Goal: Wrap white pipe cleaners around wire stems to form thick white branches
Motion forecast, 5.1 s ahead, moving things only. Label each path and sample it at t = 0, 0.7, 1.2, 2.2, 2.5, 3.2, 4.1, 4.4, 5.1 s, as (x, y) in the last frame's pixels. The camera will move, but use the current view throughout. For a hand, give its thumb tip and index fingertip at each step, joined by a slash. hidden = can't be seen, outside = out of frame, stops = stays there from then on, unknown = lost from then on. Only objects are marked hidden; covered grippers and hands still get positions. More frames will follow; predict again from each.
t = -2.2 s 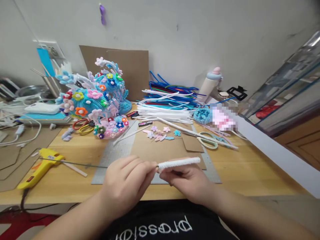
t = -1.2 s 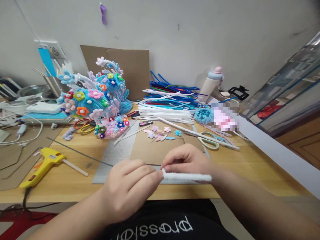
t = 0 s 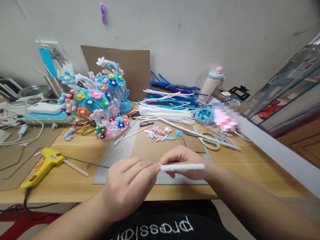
wire stem partly wrapped in white pipe cleaner: (165, 168) (170, 143) (171, 146) (169, 162) (166, 161) (168, 168) (166, 167) (157, 153) (163, 164)
left hand: (153, 172)/(160, 169) (157, 150)/(159, 148) (162, 149)/(159, 157) (157, 169)/(158, 167) (152, 163)/(152, 170) (154, 170)/(154, 174) (154, 169)/(153, 172) (144, 154)/(143, 163) (152, 164)/(150, 172)
right hand: (162, 169)/(159, 174) (170, 140)/(167, 142) (170, 146)/(164, 150) (175, 152)/(171, 154) (165, 158)/(161, 160) (163, 148)/(161, 149) (162, 148)/(161, 149) (158, 162)/(160, 165) (160, 158)/(160, 160)

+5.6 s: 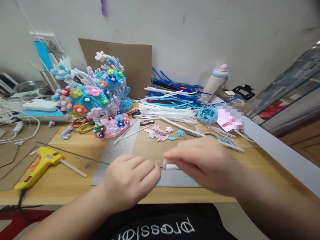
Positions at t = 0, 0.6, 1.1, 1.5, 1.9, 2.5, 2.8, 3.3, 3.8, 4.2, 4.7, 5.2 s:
wire stem partly wrapped in white pipe cleaner: (167, 167) (160, 155) (164, 169) (160, 152) (163, 150) (172, 148) (168, 148) (166, 151) (171, 166) (161, 160) (160, 154) (171, 177)
left hand: (156, 170)/(155, 170) (150, 161)/(152, 161) (154, 169)/(156, 174) (152, 156)/(149, 167) (157, 154)/(151, 167) (156, 159)/(159, 159) (153, 157)/(151, 166) (147, 158)/(146, 168) (149, 174)/(154, 174) (147, 165)/(146, 169) (142, 160)/(143, 165) (148, 179)/(155, 181)
right hand: (174, 160)/(167, 164) (168, 183)/(164, 187) (165, 163)/(165, 167) (167, 161)/(165, 162) (170, 148)/(169, 154) (179, 143)/(177, 148) (172, 153)/(169, 153) (177, 166)/(169, 164) (166, 167)/(164, 171) (170, 163)/(165, 163) (162, 163)/(158, 166) (171, 157)/(166, 157)

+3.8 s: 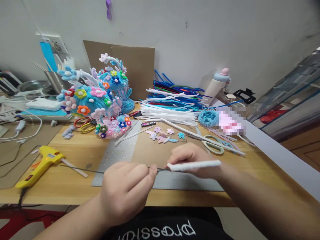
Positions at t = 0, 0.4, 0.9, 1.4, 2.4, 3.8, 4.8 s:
wire stem partly wrapped in white pipe cleaner: (173, 168) (163, 162) (162, 156) (173, 179) (167, 166) (176, 182) (168, 172)
left hand: (152, 175)/(156, 175) (149, 166)/(148, 170) (144, 161)/(145, 166) (150, 180)/(157, 182) (147, 169)/(154, 172) (156, 185)/(164, 185) (151, 175)/(160, 175)
right hand: (168, 169)/(166, 172) (173, 164)/(167, 165) (164, 165)/(160, 168) (173, 159)/(168, 159) (166, 167)/(164, 170) (173, 162)/(171, 163) (166, 169)/(169, 173)

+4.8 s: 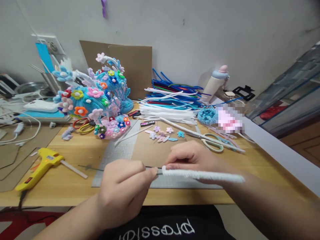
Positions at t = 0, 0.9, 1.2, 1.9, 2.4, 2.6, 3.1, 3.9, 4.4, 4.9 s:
wire stem partly wrapped in white pipe cleaner: (167, 172) (161, 159) (160, 160) (159, 154) (167, 181) (166, 174) (166, 159) (174, 135) (172, 137) (162, 132)
left hand: (149, 175)/(158, 175) (148, 164)/(152, 168) (148, 162)/(148, 170) (148, 159)/(149, 166) (151, 181)/(163, 181) (154, 173)/(161, 178) (161, 160)/(161, 167) (170, 145)/(172, 144) (168, 146)/(167, 147) (162, 138)/(159, 142)
right hand: (165, 168)/(168, 173) (158, 167)/(160, 174) (165, 168)/(168, 174) (159, 168)/(163, 179) (163, 176)/(165, 177) (160, 174)/(159, 177) (171, 157)/(165, 149) (173, 135)/(170, 138) (169, 137)/(169, 143) (173, 121)/(172, 123)

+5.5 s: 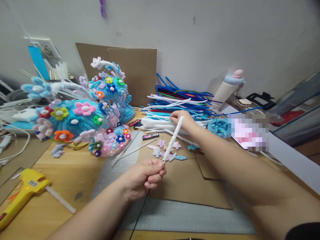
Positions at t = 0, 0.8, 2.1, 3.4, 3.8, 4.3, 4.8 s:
wire stem partly wrapped in white pipe cleaner: (166, 156) (162, 151) (171, 162) (173, 170) (173, 170) (176, 171) outside
white pipe cleaner: (174, 119) (186, 92) (175, 171) (176, 171) (176, 172) (225, 155) outside
left hand: (167, 166)/(162, 172) (162, 161)/(159, 165) (176, 171)/(168, 173) (172, 173)/(171, 178) (177, 172)/(175, 184) (176, 178)/(168, 181) outside
right hand: (170, 117)/(171, 118) (189, 97)/(183, 96) (182, 169)/(177, 171) (178, 171)/(174, 172) (177, 172)/(176, 175) (192, 177)/(185, 179) (224, 234)/outside

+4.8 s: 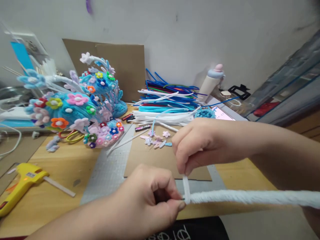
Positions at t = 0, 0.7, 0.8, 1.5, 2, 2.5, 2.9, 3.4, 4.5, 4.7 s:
wire stem partly wrapped in white pipe cleaner: (194, 198) (171, 161) (172, 167) (163, 177) (174, 207) (161, 173) (163, 167) (165, 165) (161, 181) (158, 174)
white pipe cleaner: (186, 185) (238, 168) (246, 172) (161, 185) (167, 195) (160, 177) (161, 170) (162, 169) (157, 183) (208, 187)
left hand: (182, 201)/(178, 211) (158, 169)/(158, 178) (159, 173)/(157, 183) (151, 182)/(148, 192) (164, 209)/(162, 212) (152, 180)/(152, 185) (155, 174)/(153, 182) (155, 174)/(159, 174) (149, 187)/(150, 190) (148, 181)/(150, 180)
right hand: (182, 172)/(186, 181) (188, 192)/(180, 195) (193, 196)/(189, 202) (166, 196)/(163, 204) (169, 189)/(168, 193) (169, 191)/(162, 197) (161, 167)/(159, 165) (162, 166)/(161, 167) (155, 188)/(160, 194) (161, 204)/(161, 212)

